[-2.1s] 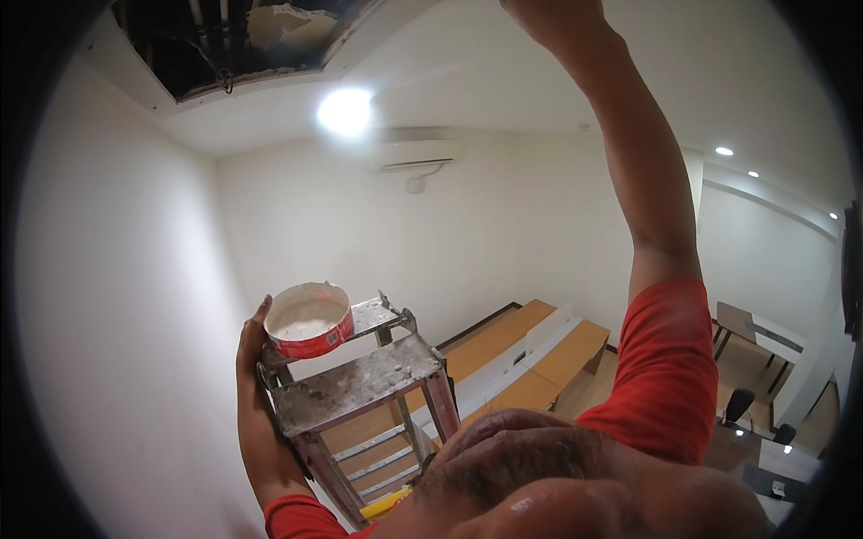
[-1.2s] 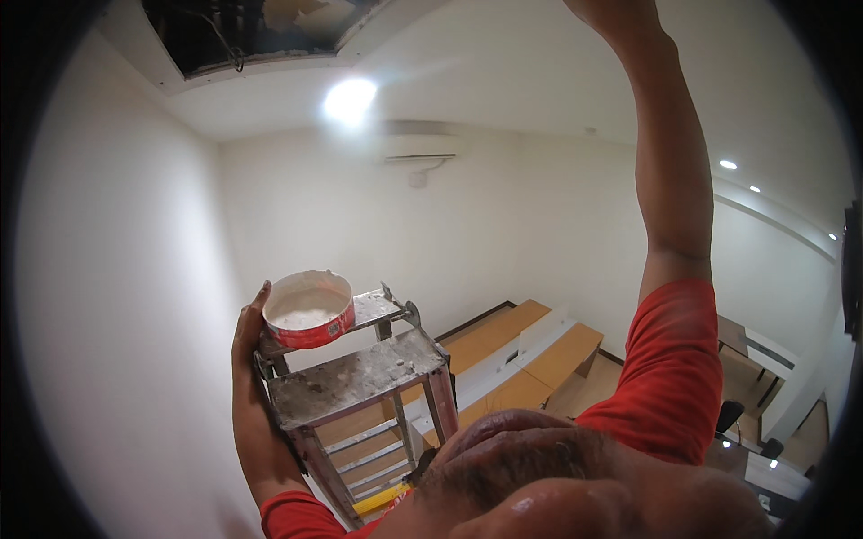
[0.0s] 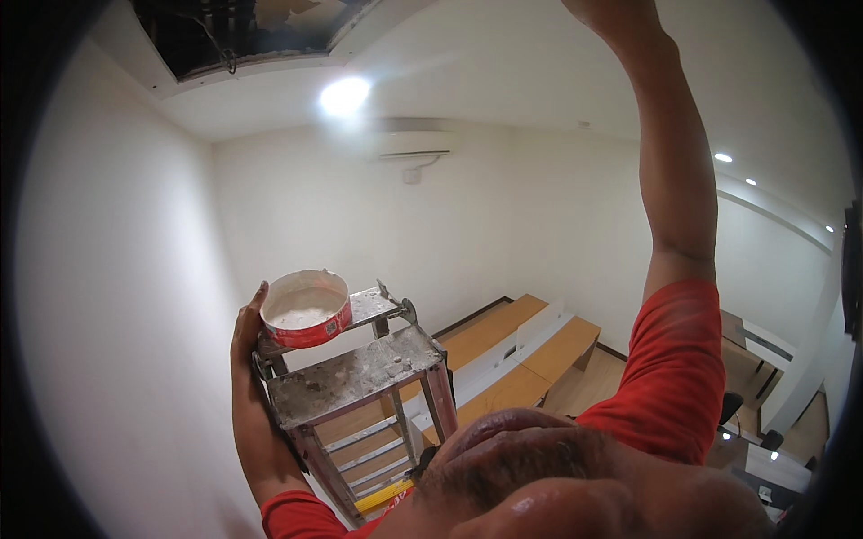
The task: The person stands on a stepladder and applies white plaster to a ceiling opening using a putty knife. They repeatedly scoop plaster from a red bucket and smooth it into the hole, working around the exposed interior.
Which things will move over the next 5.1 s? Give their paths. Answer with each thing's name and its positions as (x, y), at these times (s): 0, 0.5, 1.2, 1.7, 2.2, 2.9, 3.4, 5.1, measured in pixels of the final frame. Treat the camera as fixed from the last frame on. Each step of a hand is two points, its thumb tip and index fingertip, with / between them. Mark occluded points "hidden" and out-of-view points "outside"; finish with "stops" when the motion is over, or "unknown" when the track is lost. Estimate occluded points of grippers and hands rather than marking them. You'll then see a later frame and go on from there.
wide metal putty knife: hidden (377, 216) (360, 300) (336, 274) (301, 245) (325, 285) (304, 267) hidden
left hand: (262, 281)/(278, 297) (264, 285)/(280, 293) (264, 287)/(272, 301) (262, 287)/(270, 300) (255, 292)/(266, 309) (265, 295)/(275, 296) (263, 300)/(273, 299) (278, 290)/(290, 295)
right hand: outside (408, 237)/(389, 215) (383, 297)/(375, 300) (322, 258)/(339, 263) (306, 246)/(309, 239) (301, 290)/(295, 284) (281, 262)/(286, 266) outside

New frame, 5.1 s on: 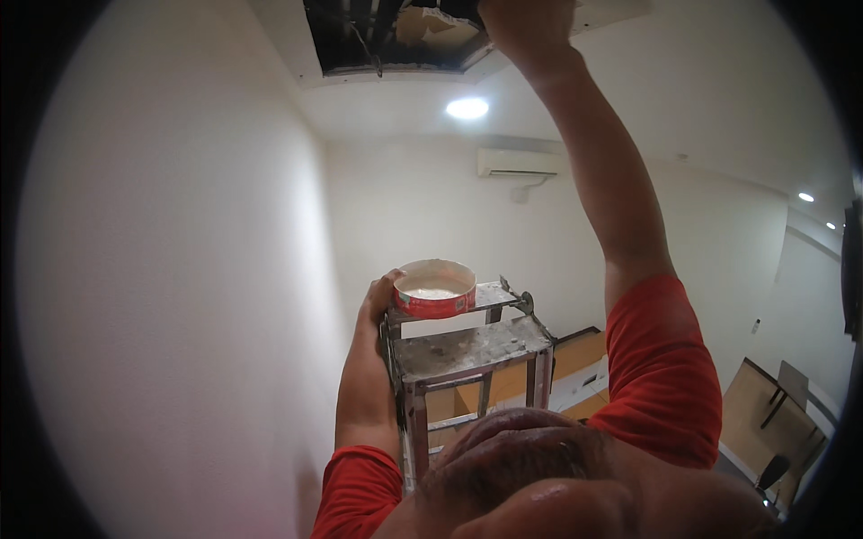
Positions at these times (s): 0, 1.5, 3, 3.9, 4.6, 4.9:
left hand: (398, 271)/(405, 278) (382, 275)/(387, 283) (391, 270)/(397, 278) stops

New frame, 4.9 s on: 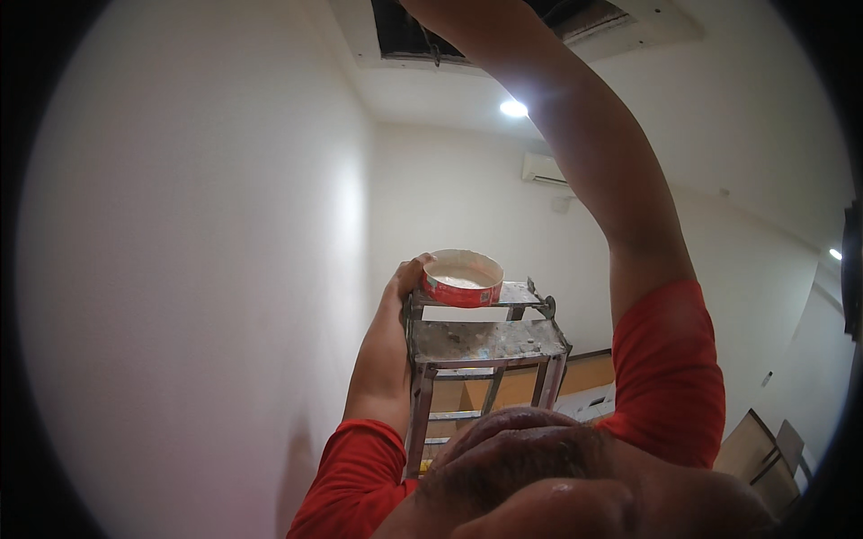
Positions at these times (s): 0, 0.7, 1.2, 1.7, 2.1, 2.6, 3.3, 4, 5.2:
left hand: (431, 256)/(435, 265) (426, 255)/(430, 266) (431, 254)/(433, 265) (424, 257)/(427, 265) (420, 257)/(424, 265) (417, 258)/(421, 267) (417, 258)/(422, 268) (414, 259)/(417, 270) (425, 256)/(429, 266)
right hand: outside outside outside (660, 22)/outside (704, 62)/(695, 32) (674, 35)/(667, 5) outside (672, 27)/(663, 11) outside

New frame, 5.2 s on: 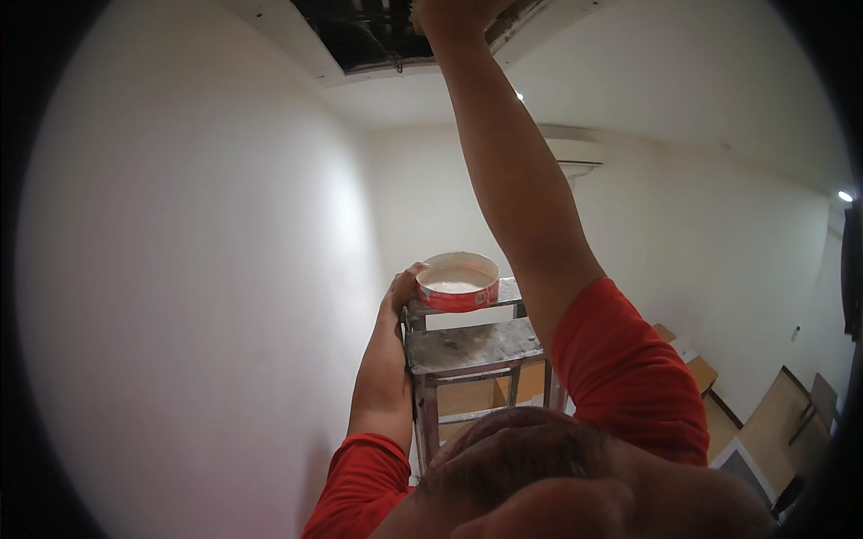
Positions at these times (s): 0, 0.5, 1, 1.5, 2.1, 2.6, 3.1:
red plaster bucket: (457, 282) (457, 282) (457, 282) (457, 282) (457, 282) (448, 255) (447, 254)
wide metal putty knife: hidden hidden hidden (495, 234) (513, 274) (457, 245) (470, 268)
left hand: (421, 263)/(429, 271) (421, 263)/(428, 273) (422, 264)/(431, 270) (417, 267)/(424, 278) (418, 262)/(419, 273) (418, 237)/(407, 228) (422, 228)/(408, 213)
right hand: outside outside (343, 66)/(345, 41) (504, 236)/(495, 224) (534, 281)/(521, 273) (477, 250)/(463, 249) (470, 262)/(467, 264)

